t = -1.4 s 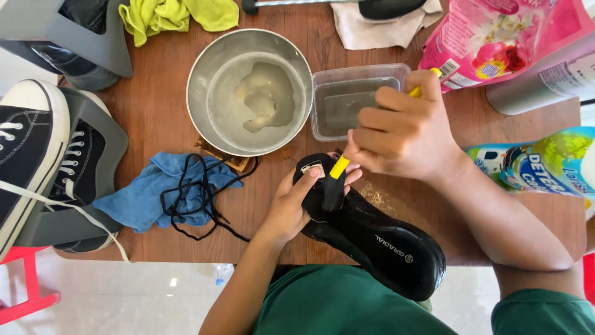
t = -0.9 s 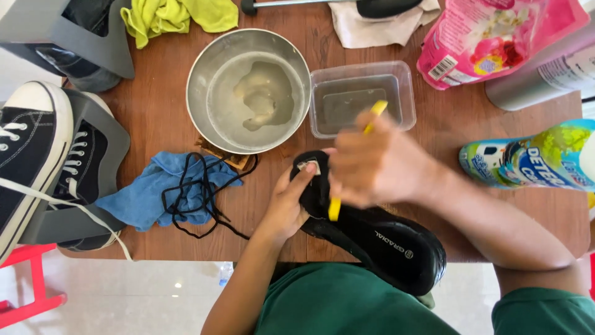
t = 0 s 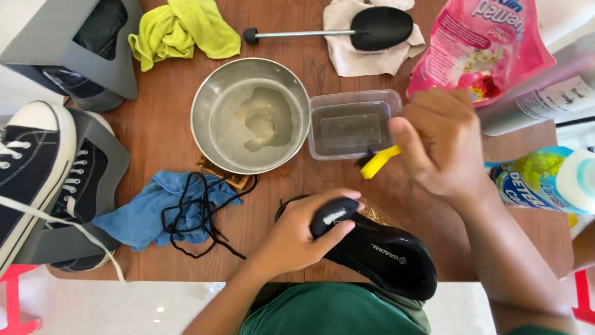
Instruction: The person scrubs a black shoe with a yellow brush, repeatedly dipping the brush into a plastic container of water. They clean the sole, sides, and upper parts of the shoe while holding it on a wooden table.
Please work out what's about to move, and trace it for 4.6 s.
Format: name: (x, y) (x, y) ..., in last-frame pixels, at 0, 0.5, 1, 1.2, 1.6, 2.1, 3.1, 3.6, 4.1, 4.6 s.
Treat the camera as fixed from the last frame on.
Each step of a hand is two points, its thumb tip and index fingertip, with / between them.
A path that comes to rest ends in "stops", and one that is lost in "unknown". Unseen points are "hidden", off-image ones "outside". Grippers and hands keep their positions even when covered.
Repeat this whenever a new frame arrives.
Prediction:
black shoe: (361, 246) (383, 209) (384, 192) (384, 189) (382, 195) (383, 196) (375, 233) (364, 234) (364, 239) (361, 250)
yellow brush: (409, 145) (400, 128) (402, 126) (403, 127) (409, 126) (411, 130) (402, 139) (378, 161) (375, 172) (374, 176)
left hand: (351, 222)/(359, 195) (344, 159)/(348, 153) (345, 152)/(347, 154) (343, 153)/(347, 155) (338, 157)/(343, 160) (339, 159)/(342, 161) (325, 172)/(350, 166) (325, 184)/(336, 169) (324, 168)/(357, 177) (327, 160)/(371, 182)
right hand: (391, 121)/(405, 142) (379, 128)/(400, 128) (372, 125)/(395, 132) (373, 126)/(395, 131) (384, 122)/(406, 125) (392, 122)/(403, 131) (387, 134)/(398, 143) (344, 167)/(371, 185) (342, 183)/(367, 195) (340, 190)/(365, 200)

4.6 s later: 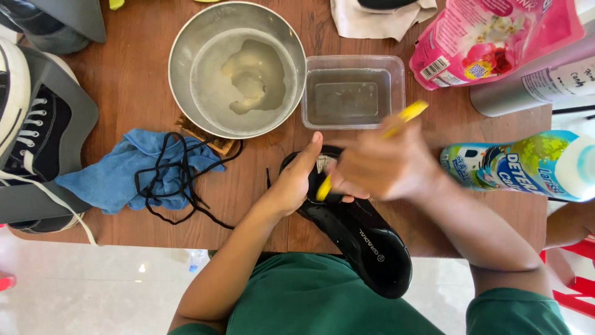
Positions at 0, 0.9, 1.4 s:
yellow brush: (370, 150) (373, 131) (351, 167)
left hand: (320, 129)/(364, 157) (318, 138)/(352, 155) (314, 135)/(316, 137)
right hand: (332, 163)/(357, 176) (337, 149)/(359, 156) (325, 173)/(350, 180)

